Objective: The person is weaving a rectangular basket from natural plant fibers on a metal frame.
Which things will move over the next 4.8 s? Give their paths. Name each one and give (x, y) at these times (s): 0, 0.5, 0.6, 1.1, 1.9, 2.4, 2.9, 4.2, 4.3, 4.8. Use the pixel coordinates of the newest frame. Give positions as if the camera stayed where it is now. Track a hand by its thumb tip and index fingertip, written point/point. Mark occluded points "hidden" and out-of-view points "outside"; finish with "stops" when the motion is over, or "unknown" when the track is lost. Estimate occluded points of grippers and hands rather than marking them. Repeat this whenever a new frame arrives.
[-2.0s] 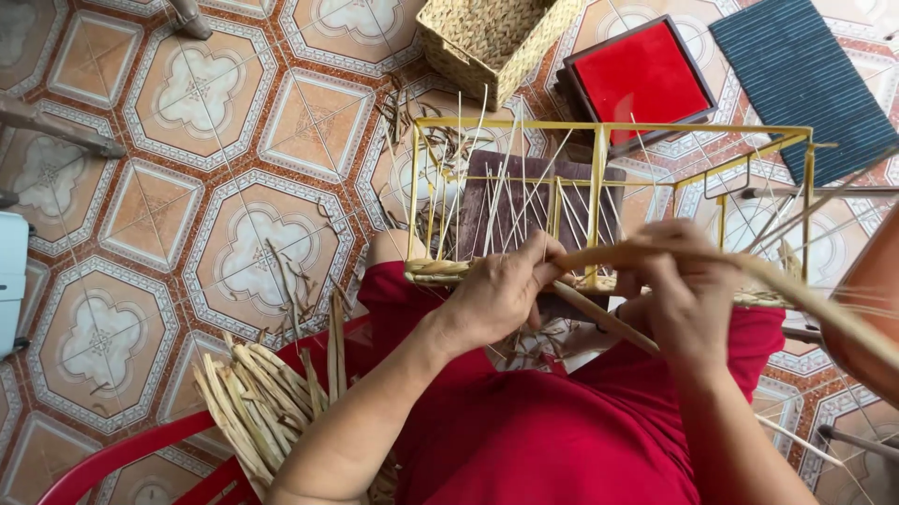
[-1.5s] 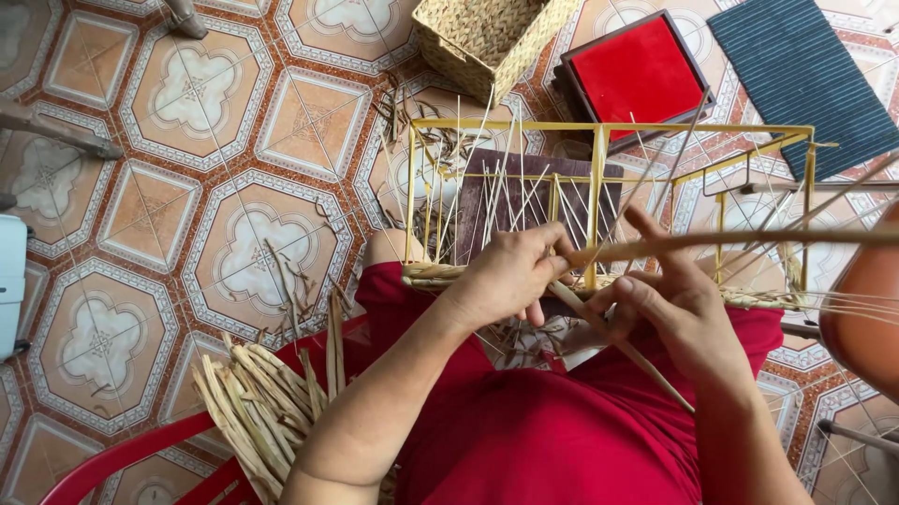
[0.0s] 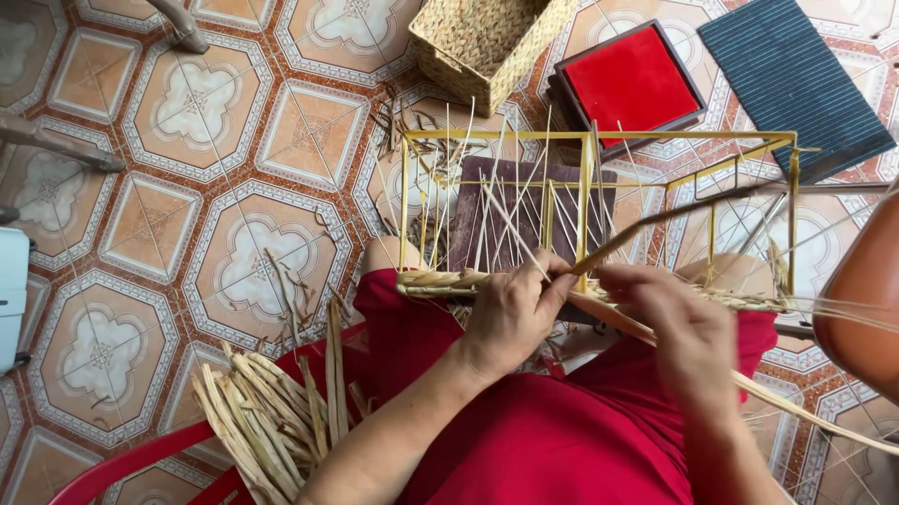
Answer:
yellow metal basket frame with partial weaving: (593, 217) (582, 215) (583, 215) (585, 210) (598, 220) (598, 209) (608, 204) (585, 207) (586, 205) (582, 198)
wide dried fiber strand: (742, 382) (737, 386) (736, 386) (644, 348) (633, 343) (639, 365) (674, 373) (788, 285) (788, 281) (785, 315)
thin dried fiber strand with dark tip: (674, 213) (603, 137) (596, 131) (573, 157) (597, 193) (764, 333) (798, 336) (695, 399) (708, 403) (733, 398)
left hand: (573, 279)/(563, 276) (558, 257)/(550, 257) (557, 257)/(548, 257) (571, 258)/(572, 257) (569, 308)/(573, 265) (564, 283)/(572, 267) (563, 309)/(608, 268) (589, 248)/(589, 251) (597, 252)/(594, 254) (613, 275)/(621, 264)
right hand: (654, 291)/(622, 274) (574, 278)/(577, 252) (584, 278)/(589, 257) (602, 249)/(601, 205) (625, 266)/(624, 231) (654, 319)/(667, 318) (689, 349)/(663, 310) (630, 275)/(623, 239) (635, 270)/(639, 214) (842, 319)/(791, 315)

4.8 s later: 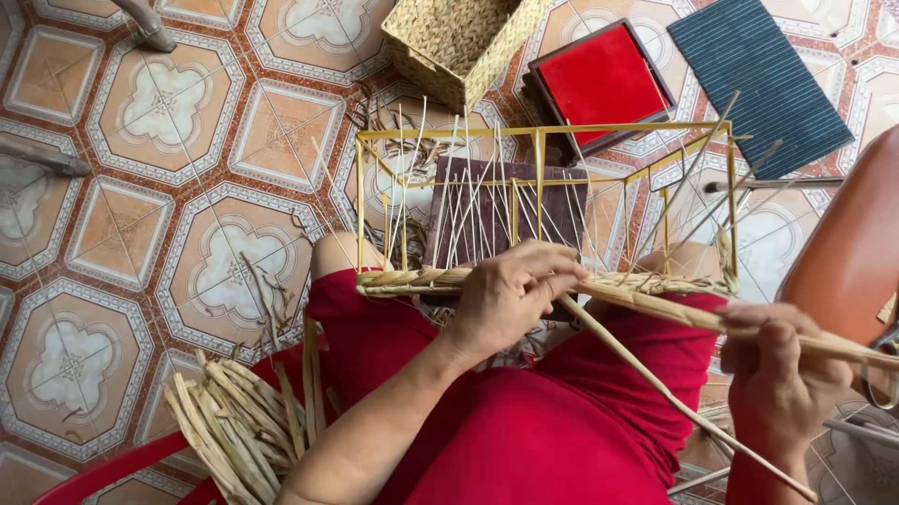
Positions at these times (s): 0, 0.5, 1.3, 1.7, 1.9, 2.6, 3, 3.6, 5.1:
yellow metal basket frame with partial weaving: (542, 210) (543, 217) (531, 219) (529, 217) (527, 218) (530, 218) (534, 217) (529, 208) (525, 222)
wide dried fiber strand: (730, 323) (748, 319) (643, 382) (696, 386) (584, 395) (573, 312) (591, 309) (607, 337) (597, 132)
thin dried fiber strand with dark tip: (681, 403) (704, 369) (616, 177) (620, 194) (608, 188) (558, 226) (695, 270) (651, 310) (637, 395)
left hand: (572, 285)/(580, 274) (564, 277)/(570, 266) (556, 266)/(553, 269) (554, 268)/(551, 269) (553, 269)/(550, 271) (548, 276)/(550, 273) (583, 278)/(580, 266) (583, 273)/(581, 258) (564, 268)/(565, 264)
right hand: (783, 326)/(739, 321) (639, 359)/(640, 307) (700, 469)/(682, 399) (717, 429)/(723, 353) (647, 462)/(641, 437) (584, 306)/(578, 288) (595, 289)/(611, 268) (611, 315)/(627, 293) (606, 306)/(592, 291)

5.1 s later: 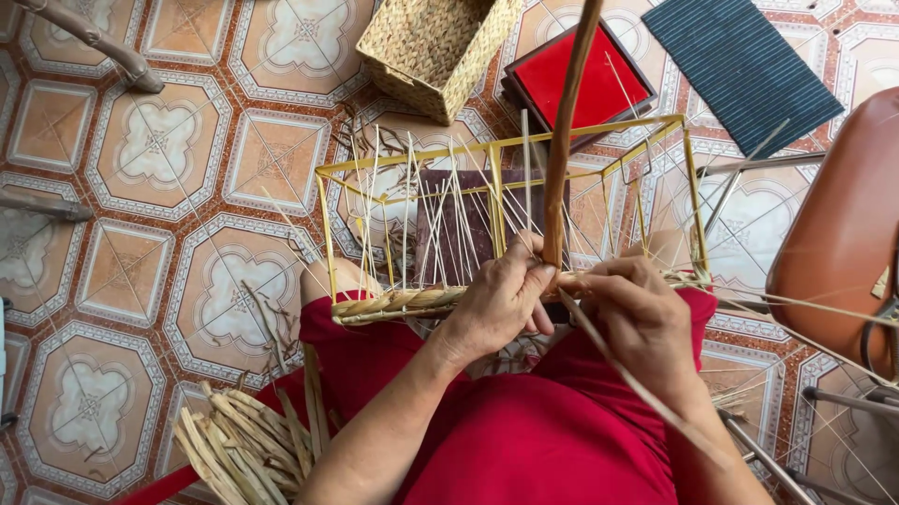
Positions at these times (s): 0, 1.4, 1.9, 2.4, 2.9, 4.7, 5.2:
wide dried fiber strand: (565, 126) (730, 327) (627, 327) (613, 322) (617, 323) (596, 345) (596, 345)
thin dried fiber strand with dark tip: (632, 382) (653, 359) (636, 239) (587, 202) (683, 267) hidden hidden
left hand: (548, 263)/(549, 259) (584, 278)/(583, 277) (596, 293)/(597, 279) (580, 265)/(584, 262) (605, 271)/(611, 261) (285, 414)/(271, 419) (100, 388)/(116, 373)
right hand: (592, 296)/(577, 283) (648, 316)/(631, 316) (635, 299)/(626, 258) (619, 294)/(614, 268) (631, 270)/(651, 265) unknown

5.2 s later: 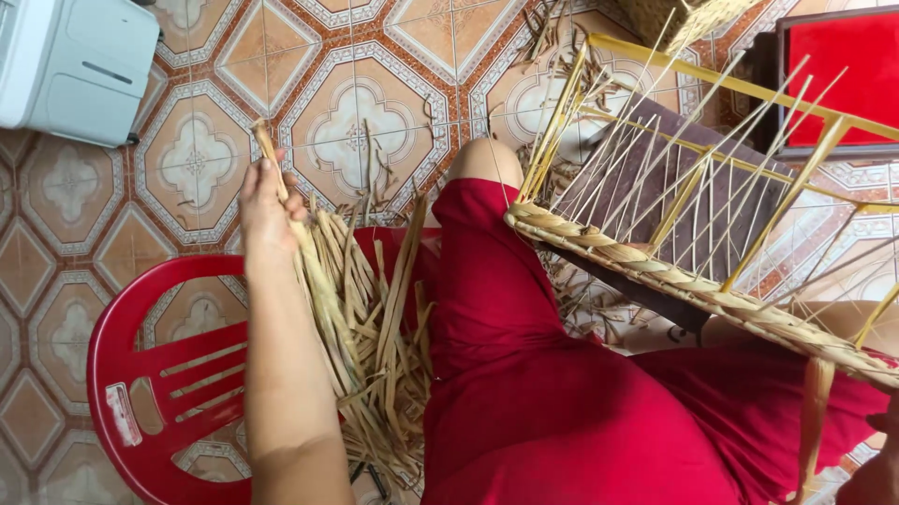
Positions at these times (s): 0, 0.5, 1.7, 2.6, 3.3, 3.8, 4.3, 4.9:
yellow metal basket frame with partial weaving: hidden (760, 228) (807, 239) (803, 234) (807, 240) (790, 241) (774, 236) (748, 230)
wide dried fiber strand: (815, 421) (815, 421) outside outside outside (833, 431) outside outside
long pale dried fiber strand: (306, 252) (288, 213) hidden outside outside outside outside outside
left hand: (267, 161)/(284, 154) (230, 138)/(247, 136) (883, 380)/outside (841, 394)/(852, 395) (880, 421)/outside (873, 386)/(889, 374) (857, 363)/(855, 353) (868, 382)/(869, 377)

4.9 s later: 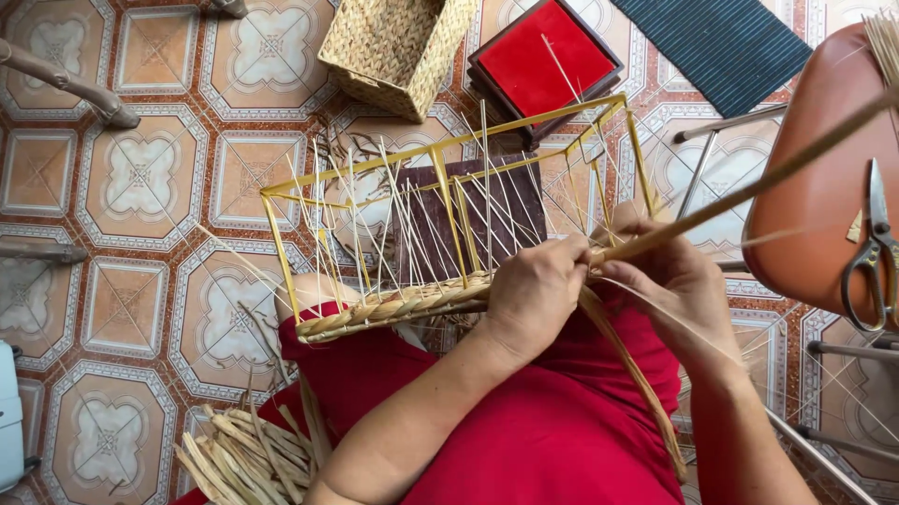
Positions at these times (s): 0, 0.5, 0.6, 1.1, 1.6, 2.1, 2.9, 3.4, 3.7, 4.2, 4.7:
wide dried fiber strand: (639, 376) (635, 376) (634, 374) (600, 321) (676, 326) (649, 347) (620, 284) (659, 309) (685, 340) (772, 203) (767, 243)
long pale dried fiber strand: (759, 185) (765, 292) (758, 294) (750, 292) (778, 314) (721, 356) (767, 352) (796, 336) (795, 343) (697, 344) (681, 327)
left hand: (586, 263)/(585, 259) (604, 283)/(595, 256) (595, 267)/(593, 252) (585, 253)/(577, 244) (597, 266)/(588, 257) (589, 264)/(589, 246) (596, 260)/(587, 235) (608, 258)/(606, 253) (613, 257)/(615, 248) (619, 270)/(614, 250) (623, 255)/(616, 258)
right hand: (614, 265)/(623, 230) (623, 267)/(634, 256) (621, 290)/(630, 265) (617, 348)/(622, 326) (723, 272)/(688, 248) (637, 287)/(618, 279) (638, 258)/(650, 251) (702, 281)/(690, 260) (716, 365)/(684, 363) (703, 299)/(684, 286) (664, 265)/(662, 233)

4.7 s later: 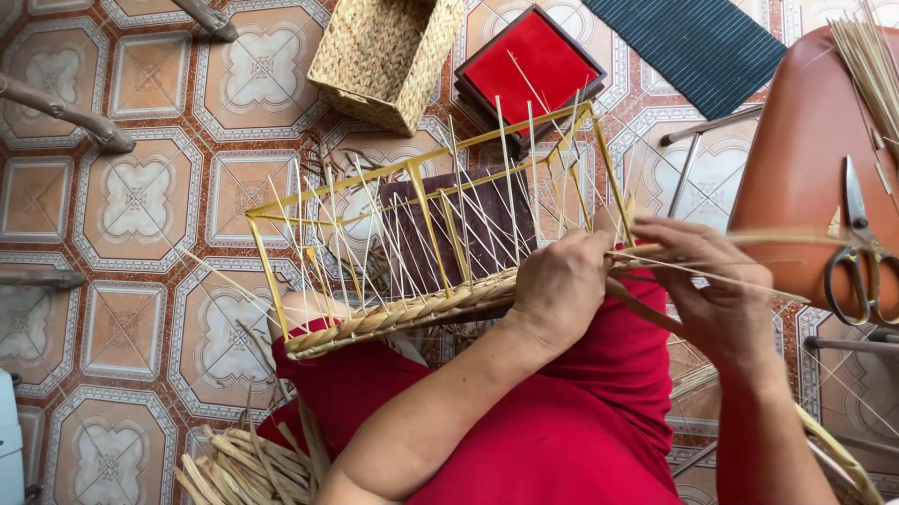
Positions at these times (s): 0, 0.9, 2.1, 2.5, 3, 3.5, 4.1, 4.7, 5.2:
wide dried fiber strand: (744, 236) (714, 226) (651, 290) (655, 303) (647, 301) (648, 316) (659, 325) (694, 342) (678, 262)
long pale dried fiber strand: (667, 323) (656, 309) (598, 104) (588, 106) (568, 98) (586, 147) (724, 212) (812, 286) (840, 256)
left hand: (607, 254)/(601, 258) (630, 277)/(613, 251) (619, 249)/(601, 250) (613, 245)/(593, 244) (613, 239)/(602, 233) (606, 266)/(609, 244) (595, 279)/(592, 241) (607, 253)/(614, 237) (602, 248)/(613, 230)
right hand: (646, 262)/(643, 231) (645, 311)/(663, 262) (640, 232)/(635, 228) (635, 246)/(618, 232) (633, 232)/(632, 202) (661, 228)/(648, 229) (746, 235)/(736, 238) (866, 283)/(841, 277) (703, 269)/(691, 249)

